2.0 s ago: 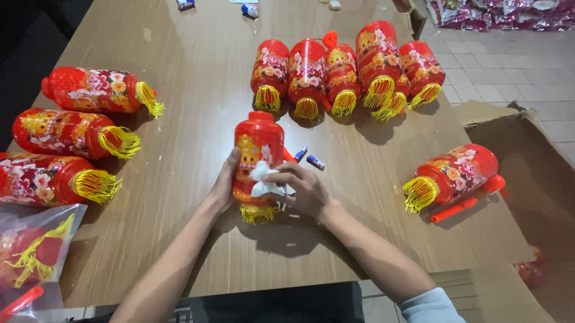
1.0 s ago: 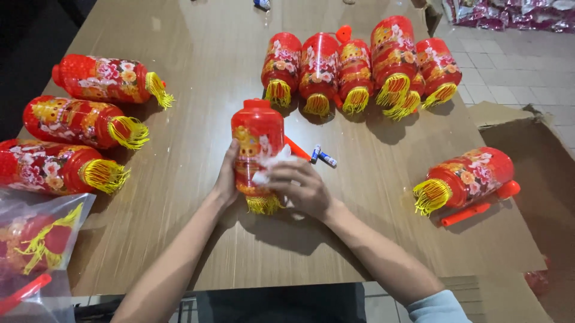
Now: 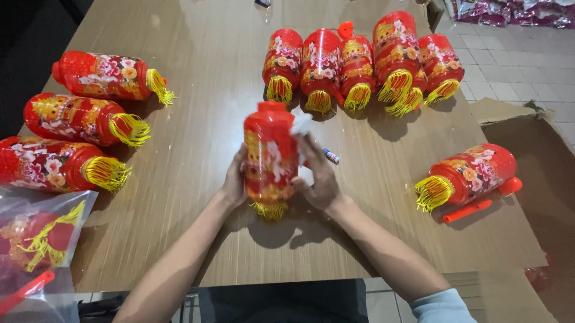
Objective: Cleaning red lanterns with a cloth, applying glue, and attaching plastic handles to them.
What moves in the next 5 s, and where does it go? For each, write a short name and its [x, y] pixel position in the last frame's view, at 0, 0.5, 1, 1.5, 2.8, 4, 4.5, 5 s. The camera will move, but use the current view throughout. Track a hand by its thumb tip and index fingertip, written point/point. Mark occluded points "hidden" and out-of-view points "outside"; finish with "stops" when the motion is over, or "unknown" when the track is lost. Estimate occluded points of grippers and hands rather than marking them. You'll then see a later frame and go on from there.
white cloth: [301, 126] [309, 124] [294, 152] [273, 169] [296, 149] [272, 184] [287, 150] [308, 138]
left hand: [243, 142]/[271, 138] [248, 141]/[271, 143] [254, 139]/[270, 137] [258, 143]/[279, 152] [247, 138]/[274, 141] [239, 132]/[272, 137] [237, 129]/[269, 135] [249, 136]/[274, 144]
right hand: [290, 182]/[297, 137] [306, 163]/[306, 131] [291, 173]/[294, 152] [275, 188]/[268, 183] [299, 185]/[291, 141] [276, 191]/[270, 178] [288, 174]/[282, 152] [310, 157]/[297, 132]

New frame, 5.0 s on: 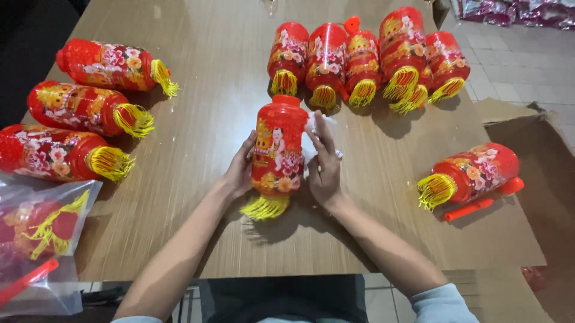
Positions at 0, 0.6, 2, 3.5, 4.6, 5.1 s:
red lantern with yellow tassel: [279, 150] [278, 147] [281, 156] [279, 151] [274, 161] [271, 157]
white cloth: [314, 133] [306, 135] [313, 135] [304, 138] [305, 144] [276, 157]
right hand: [315, 152]/[304, 126] [307, 155]/[311, 116] [312, 154]/[323, 120] [309, 163]/[300, 133] [308, 150]/[298, 138] [279, 177]/[275, 162]

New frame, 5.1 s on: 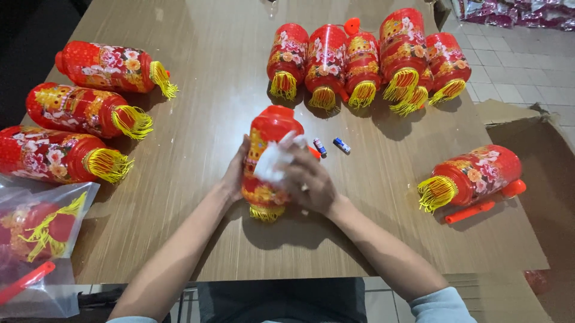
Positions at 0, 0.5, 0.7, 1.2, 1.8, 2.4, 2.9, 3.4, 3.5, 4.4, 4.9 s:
red lantern with yellow tassel: [270, 160] [277, 151] [278, 164] [288, 155] [285, 163] [280, 171] [282, 159] [283, 168] [284, 166] [283, 179] [285, 183]
white cloth: [275, 160] [292, 162] [314, 150] [329, 138] [324, 151] [331, 144] [353, 145] [328, 156] [347, 146] [340, 151] [343, 146]
left hand: [250, 127]/[275, 148] [283, 182]/[260, 117] [261, 166]/[280, 129] [269, 146]/[273, 116] [266, 162]/[287, 139] [255, 149]/[274, 162] [265, 165]/[275, 128] [265, 177]/[283, 136] [259, 175]/[279, 136] [258, 171]/[282, 151] [263, 174]/[289, 154]
right hand: [278, 180]/[274, 165] [290, 179]/[291, 157] [307, 175]/[310, 135] [280, 162]/[307, 130] [329, 159]/[327, 137] [320, 154]/[291, 159] [342, 134]/[338, 137] [330, 150]/[329, 131] [353, 143]/[350, 122] [332, 152]/[314, 140] [339, 133]/[325, 153]

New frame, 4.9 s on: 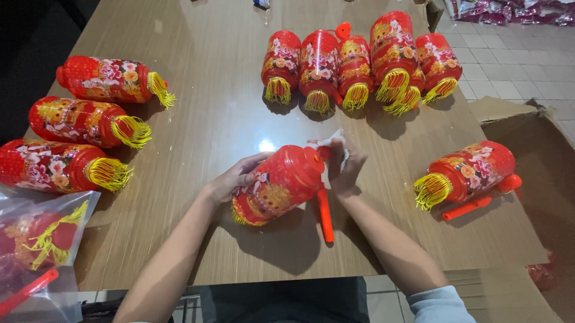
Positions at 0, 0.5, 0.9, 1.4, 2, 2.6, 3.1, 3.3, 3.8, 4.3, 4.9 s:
red lantern with yellow tassel: [279, 184] [268, 166] [241, 133] [232, 138] [212, 129] stops
white cloth: [334, 146] [326, 141] [313, 139] [306, 152] [301, 156] [293, 168] [300, 162] [305, 159] [290, 157] [294, 156] [319, 130]
red plastic tube handle: [325, 214] [333, 192] [318, 157] [308, 152] [303, 163] [297, 166] [294, 162] [295, 164] [283, 154] [284, 153] [297, 157]
left hand: [256, 176]/[282, 156] [245, 155]/[267, 124] [253, 151]/[227, 105] [273, 158]/[258, 124] [277, 157]/[288, 155] [281, 157]/[285, 149] [281, 159]/[283, 141] [284, 163]/[282, 141] [276, 156]/[278, 146] [275, 155]/[277, 148] [275, 155]/[281, 152]
right hand: [329, 133]/[317, 153] [333, 119]/[314, 128] [312, 133]/[307, 138] [316, 136]/[305, 148] [288, 163]/[298, 148] [294, 150]/[292, 153] [292, 151]/[296, 159] [297, 146]/[298, 157] [292, 156]/[287, 146] [291, 157]/[293, 147] [333, 136]/[328, 120]

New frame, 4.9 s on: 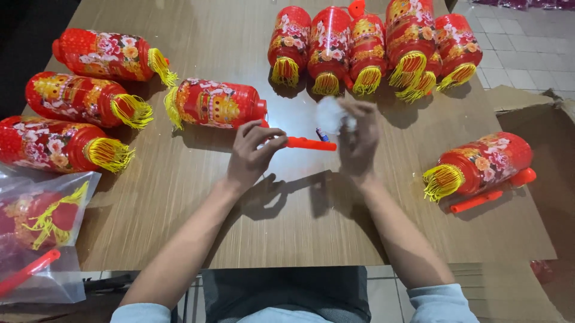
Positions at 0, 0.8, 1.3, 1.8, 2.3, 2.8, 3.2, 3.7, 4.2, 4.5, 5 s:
white cloth: [331, 116] [345, 120] [284, 146] [292, 149] [317, 145] [306, 169] stops
red plastic tube handle: [305, 144] [294, 122] [309, 146] [300, 147] [293, 134] [291, 117] [299, 139] stops
left hand: [281, 141]/[289, 138] [264, 128]/[264, 120] [282, 150]/[276, 143] [285, 146]/[285, 139] [275, 137]/[277, 126] [261, 127]/[260, 118] [279, 144]/[281, 133] [288, 153]/[287, 136] [283, 152]/[277, 139] stops
right hand: [345, 122]/[339, 105] [352, 127]/[347, 111] [296, 155]/[296, 144] [297, 155]/[303, 137] [318, 140]/[334, 145] [303, 166]/[313, 152] [308, 139]/[304, 134] [308, 150]/[307, 141] [305, 148]/[307, 136] [314, 144]/[307, 133] [317, 143]/[307, 138]

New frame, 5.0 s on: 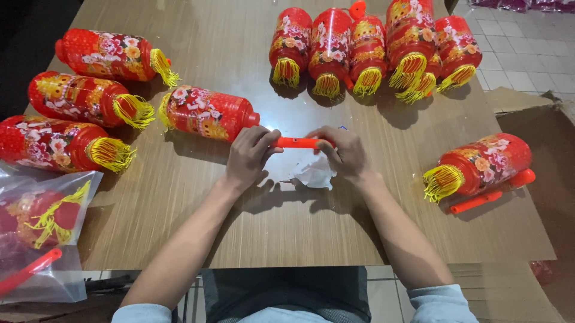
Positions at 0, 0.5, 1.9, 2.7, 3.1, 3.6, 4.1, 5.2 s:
red plastic tube handle: [301, 143] [297, 141] [282, 144] [281, 144] [280, 145] [279, 146] [282, 149] [333, 136]
blue and white battery: [321, 134] [321, 134] [321, 134] [314, 128] [306, 135] hidden hidden hidden
blue and white battery: [342, 128] [342, 128] [342, 128] [342, 128] [342, 128] [342, 128] [311, 141] [339, 111]
left hand: [284, 149]/[280, 137] [283, 146]/[280, 136] [294, 154]/[297, 137] [285, 150]/[277, 151] [286, 151]/[275, 153] [284, 151]/[273, 156] [287, 153]/[276, 157] [275, 167]/[265, 168]
right hand: [317, 143]/[307, 138] [309, 140]/[304, 137] [306, 145]/[302, 146] [312, 132]/[315, 117] [304, 139]/[315, 128] [337, 121]/[341, 112] [308, 145]/[302, 136] [345, 118]/[344, 100]

